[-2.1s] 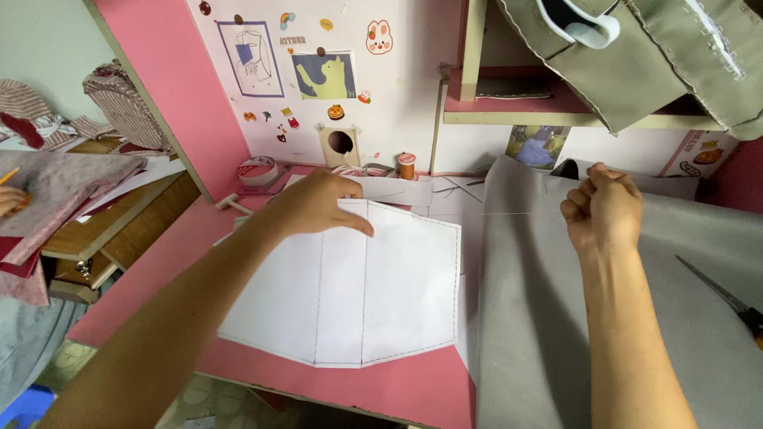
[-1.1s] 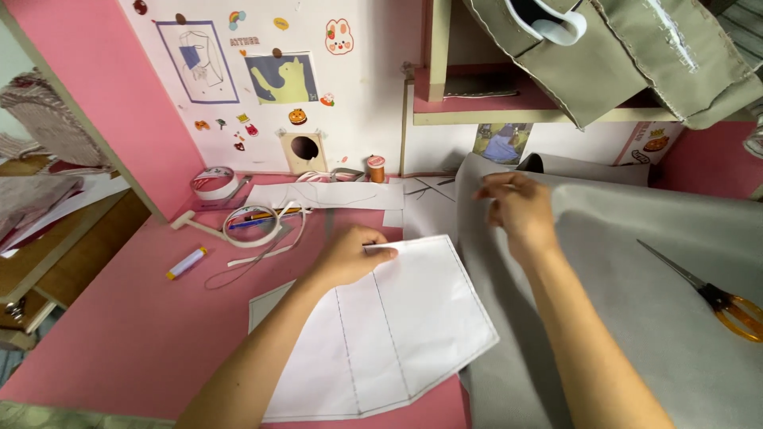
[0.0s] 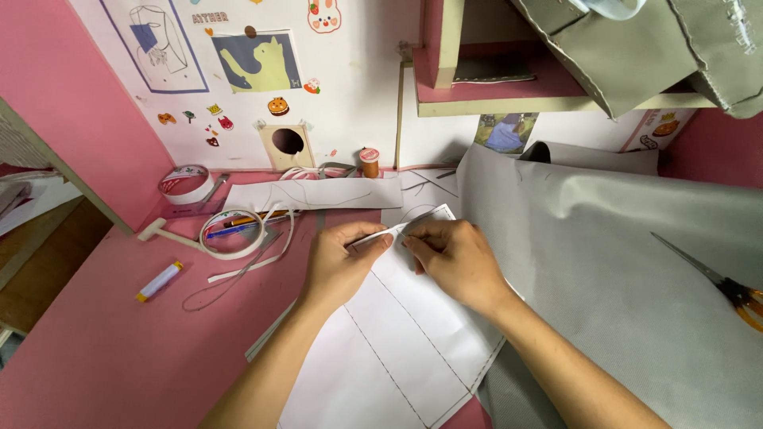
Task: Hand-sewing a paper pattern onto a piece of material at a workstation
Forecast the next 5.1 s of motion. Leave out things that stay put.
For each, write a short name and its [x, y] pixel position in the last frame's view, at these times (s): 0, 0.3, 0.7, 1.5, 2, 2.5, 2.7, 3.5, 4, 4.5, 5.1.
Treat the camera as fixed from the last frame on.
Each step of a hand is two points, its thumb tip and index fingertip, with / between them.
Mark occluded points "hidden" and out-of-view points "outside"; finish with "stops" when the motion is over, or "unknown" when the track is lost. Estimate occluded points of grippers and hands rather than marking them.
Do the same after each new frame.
sewing needle with thread: [403, 240] [404, 240] [406, 240] [462, 199] [441, 239] [438, 243] [437, 244] [436, 247] [424, 250] [427, 245] [404, 245]
left hand: [387, 240]/[388, 229] [389, 239]/[390, 229] [394, 244]/[399, 237] [410, 252]/[411, 250] [414, 263]/[418, 259] [416, 260]/[418, 259] [415, 258]/[418, 259] [416, 258]/[416, 259] [411, 256]/[412, 256] [406, 247]/[409, 257] [394, 243]/[397, 241]
right hand: [410, 241]/[404, 246] [411, 241]/[405, 245] [415, 240]/[407, 243] [480, 191]/[461, 169] [446, 221]/[435, 230] [435, 223]/[428, 245] [436, 221]/[427, 242] [435, 228]/[428, 237] [424, 235]/[418, 237] [429, 229]/[439, 232] [456, 212]/[451, 188]

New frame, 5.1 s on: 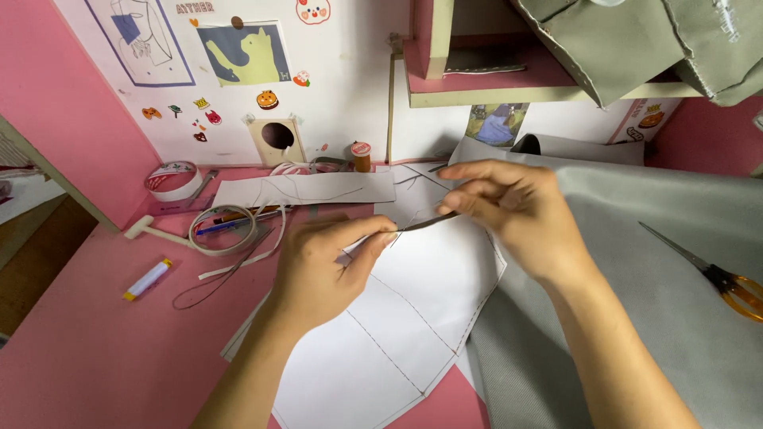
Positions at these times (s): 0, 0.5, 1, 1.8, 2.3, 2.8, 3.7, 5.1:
white paper pattern backed with grey fabric: [381, 319] [378, 341] [388, 342] [381, 347] [376, 326] [360, 302] [363, 304] [368, 307]
sewing needle with thread: [399, 234] [399, 234] [396, 238] [387, 250] [453, 168] [498, 153] [380, 227] [387, 229]
left hand: [388, 233]/[391, 231] [386, 240]/[394, 235] [390, 242]/[393, 238] [387, 255]/[386, 258] [360, 235]/[359, 233] [335, 210]/[332, 211] [368, 224]/[373, 213] [370, 223]/[378, 215]
right hand: [449, 202]/[443, 178] [451, 186]/[460, 151] [400, 236]/[409, 239] [383, 248]/[389, 254] [462, 171]/[448, 175] [507, 155]/[494, 156] [396, 232]/[382, 232] [400, 229]/[386, 238]

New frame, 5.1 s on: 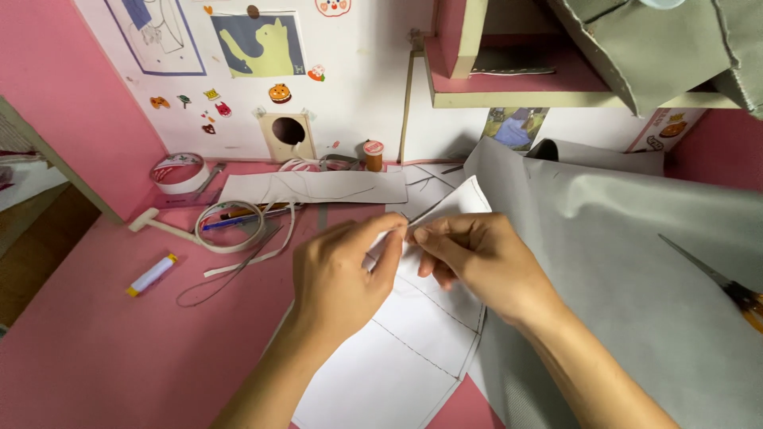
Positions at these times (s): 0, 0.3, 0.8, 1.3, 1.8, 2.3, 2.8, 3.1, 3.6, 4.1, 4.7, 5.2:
white paper pattern backed with grey fabric: [389, 317] [392, 320] [361, 341] [363, 354] [360, 353] [361, 354] [356, 352] [350, 335] stops
sewing needle with thread: [410, 236] [412, 229] [405, 245] [414, 252] [546, 168] [564, 166] [544, 155] [399, 247] stops
left hand: [393, 229]/[402, 221] [397, 227]/[412, 220] [400, 253]/[403, 248] [405, 259]/[411, 257] [403, 262]/[412, 261] [402, 264]/[412, 261] [393, 262]/[399, 254] [374, 234]/[380, 226] [377, 240]/[385, 233] [375, 240]/[384, 231] [374, 236]/[382, 228] [372, 242]/[383, 236]
right hand: [423, 236]/[406, 244] [421, 230]/[410, 249] [425, 233]/[423, 252] [418, 237]/[416, 248] [551, 170]/[549, 171] [572, 169]/[563, 169] [548, 173]/[546, 157] [407, 249]/[392, 255] stops

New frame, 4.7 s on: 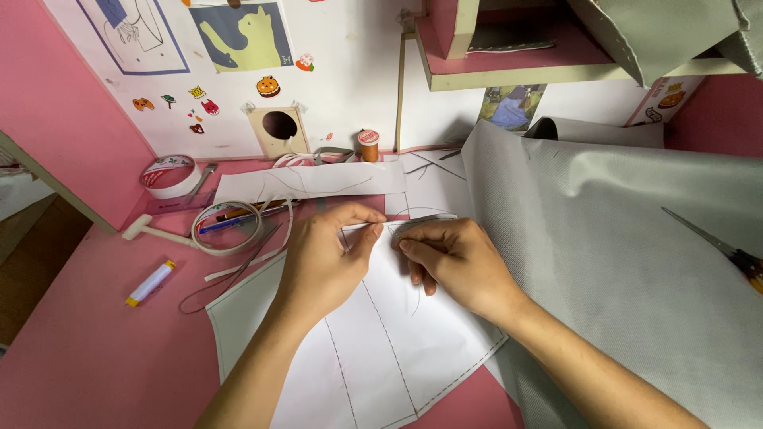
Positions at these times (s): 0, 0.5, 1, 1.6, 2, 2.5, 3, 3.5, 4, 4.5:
white paper pattern backed with grey fabric: [360, 331] [359, 329] [365, 331] [341, 194] [358, 212] [358, 216] [357, 219] [355, 218] [354, 219] [347, 219]
sewing needle with thread: [397, 242] [398, 239] [395, 234] [421, 230] [445, 226] [442, 233] [441, 233] [440, 234] [428, 238] [425, 241]
left hand: [375, 230]/[384, 221] [375, 236]/[385, 229] [383, 241]/[391, 239] [356, 207]/[367, 201] [403, 240]/[413, 238] [405, 235]/[415, 237] [402, 237]/[415, 238] [402, 236]/[415, 239] [404, 231]/[417, 235] [409, 227]/[411, 240]
right hand: [407, 246]/[391, 248] [410, 243]/[396, 252] [400, 242]/[388, 251] [503, 197]/[481, 171] [459, 213]/[442, 205] [448, 223]/[434, 209] [453, 219]/[438, 211] [449, 222]/[436, 213] [440, 228]/[424, 221] [432, 235]/[424, 216]

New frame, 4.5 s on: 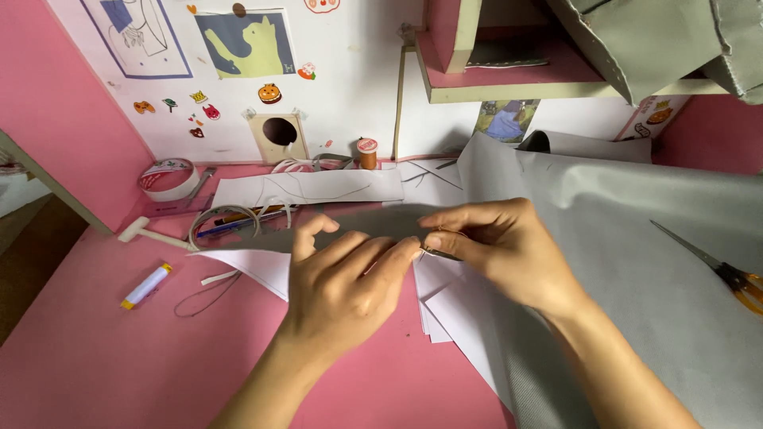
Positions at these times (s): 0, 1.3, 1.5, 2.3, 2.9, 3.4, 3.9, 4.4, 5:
white paper pattern backed with grey fabric: [348, 226] [364, 349] [364, 349] [370, 348] [367, 353] [367, 357] [360, 342] [350, 306] [366, 319]
sewing needle with thread: [423, 249] [394, 260] [394, 257] [390, 258] [388, 260] [390, 258] [387, 244] [503, 177] [432, 205]
left hand: [409, 236]/[411, 249] [387, 262]/[387, 262] [390, 266]/[392, 262] [386, 265]/[387, 262] [383, 266]/[388, 262] [386, 262]/[386, 259] [366, 248]/[368, 252] [348, 213]/[349, 209] [360, 225]/[366, 222]
right hand: [430, 243]/[423, 225] [403, 270]/[400, 265] [402, 263]/[399, 256] [409, 247]/[409, 242] [398, 263]/[403, 246] [396, 256]/[397, 264] [411, 256]/[402, 265] [506, 178]/[503, 182] [443, 221]/[431, 214]

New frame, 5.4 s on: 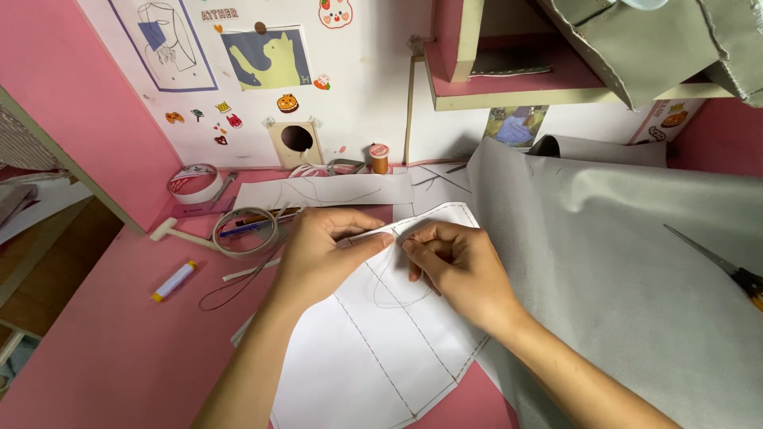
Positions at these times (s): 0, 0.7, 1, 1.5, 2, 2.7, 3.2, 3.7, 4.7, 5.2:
white paper pattern backed with grey fabric: [377, 322] [380, 323] [379, 324] [383, 333] [381, 334] [372, 349] [380, 347] [407, 327] [404, 321] [411, 323]
sewing needle with thread: [402, 240] [402, 240] [400, 232] [407, 239] [414, 231] [561, 153] [546, 160] [421, 227] [412, 245] [411, 243]
left hand: [385, 240]/[388, 226] [390, 243]/[394, 232] [385, 238]/[393, 230] [391, 242]/[406, 238] [393, 241]/[413, 237] [384, 260]/[394, 251] [403, 266]/[411, 255] [412, 254]/[406, 229] [403, 252]/[396, 237] [402, 250]/[402, 236]
right hand: [409, 250]/[402, 253] [410, 249]/[401, 252] [411, 244]/[399, 251] [454, 194]/[455, 198] [419, 229]/[414, 231] [568, 151]/[564, 163] [555, 169]/[556, 157] [426, 231]/[420, 229] [420, 251]/[415, 256] [418, 249]/[414, 250]

